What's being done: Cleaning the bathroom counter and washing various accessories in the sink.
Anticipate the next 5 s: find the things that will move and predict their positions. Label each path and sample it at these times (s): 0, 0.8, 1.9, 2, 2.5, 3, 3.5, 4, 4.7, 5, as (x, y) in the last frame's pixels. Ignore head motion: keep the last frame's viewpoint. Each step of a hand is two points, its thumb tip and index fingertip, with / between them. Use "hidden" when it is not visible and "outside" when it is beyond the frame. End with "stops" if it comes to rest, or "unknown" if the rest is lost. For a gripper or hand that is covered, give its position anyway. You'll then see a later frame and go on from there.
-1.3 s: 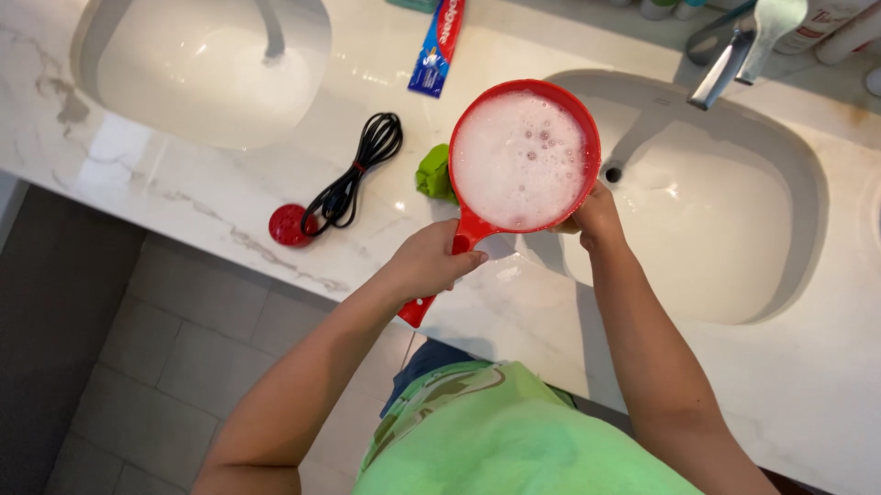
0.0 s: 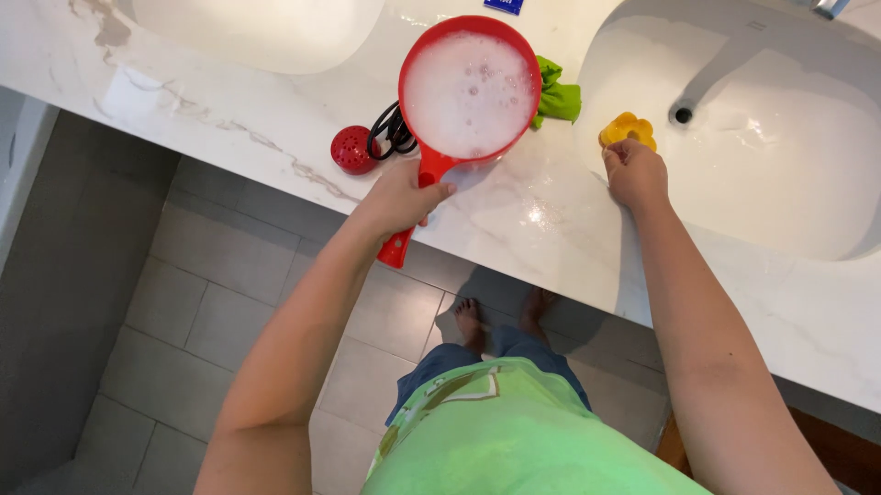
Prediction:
red plastic water dipper: (465, 104) (458, 45) stops
yellow flower-shaped sponge: (628, 133) (601, 136) (670, 126) (594, 158) (741, 23) (620, 115) (664, 86) (713, 162) (735, 234) (544, 160)
left hand: (452, 190)/(437, 192) (603, 152)/(607, 135) (616, 104)/(619, 98) (613, 104)/(621, 92) (593, 103)/(611, 74) (587, 103)/(603, 80) (589, 107)/(603, 90) (587, 94)/(605, 80) (587, 89)/(602, 79) (590, 84)/(602, 75)
right hand: (608, 152)/(613, 152) (587, 140)/(595, 131) (671, 130)/(659, 133) (601, 159)/(593, 154) (738, 8)/(736, 12) (615, 130)/(607, 121) (649, 91)/(649, 87) (698, 182)/(702, 167) (710, 248)/(693, 237) (551, 169)/(542, 159)

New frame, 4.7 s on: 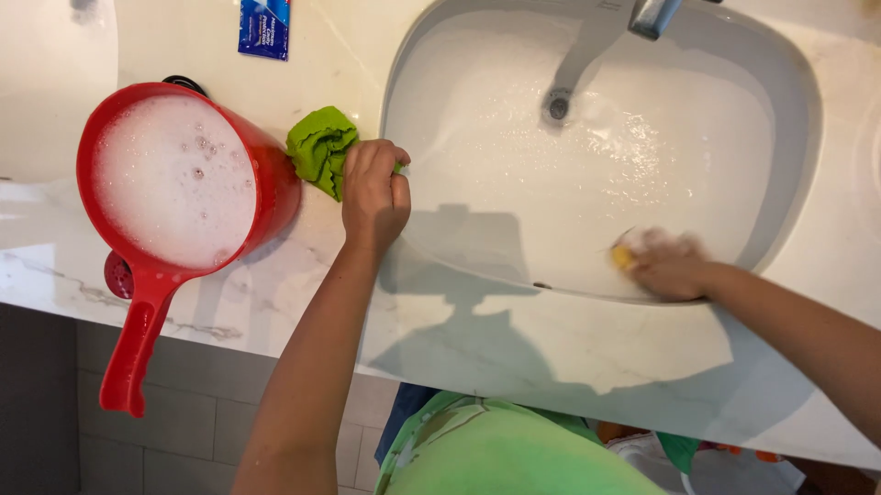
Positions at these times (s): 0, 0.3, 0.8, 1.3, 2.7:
yellow flower-shaped sponge: (629, 256) (413, 215) (596, 249) (580, 262) (687, 63)
left hand: (390, 178)/(402, 164) (389, 176)/(400, 163) (405, 177)/(418, 167) (464, 205)/(472, 193) (497, 217)/(506, 209)
right hand: (602, 277)/(592, 259) (415, 230)/(415, 209) (598, 262)/(583, 239) (590, 259)/(584, 251) (680, 64)/(674, 54)

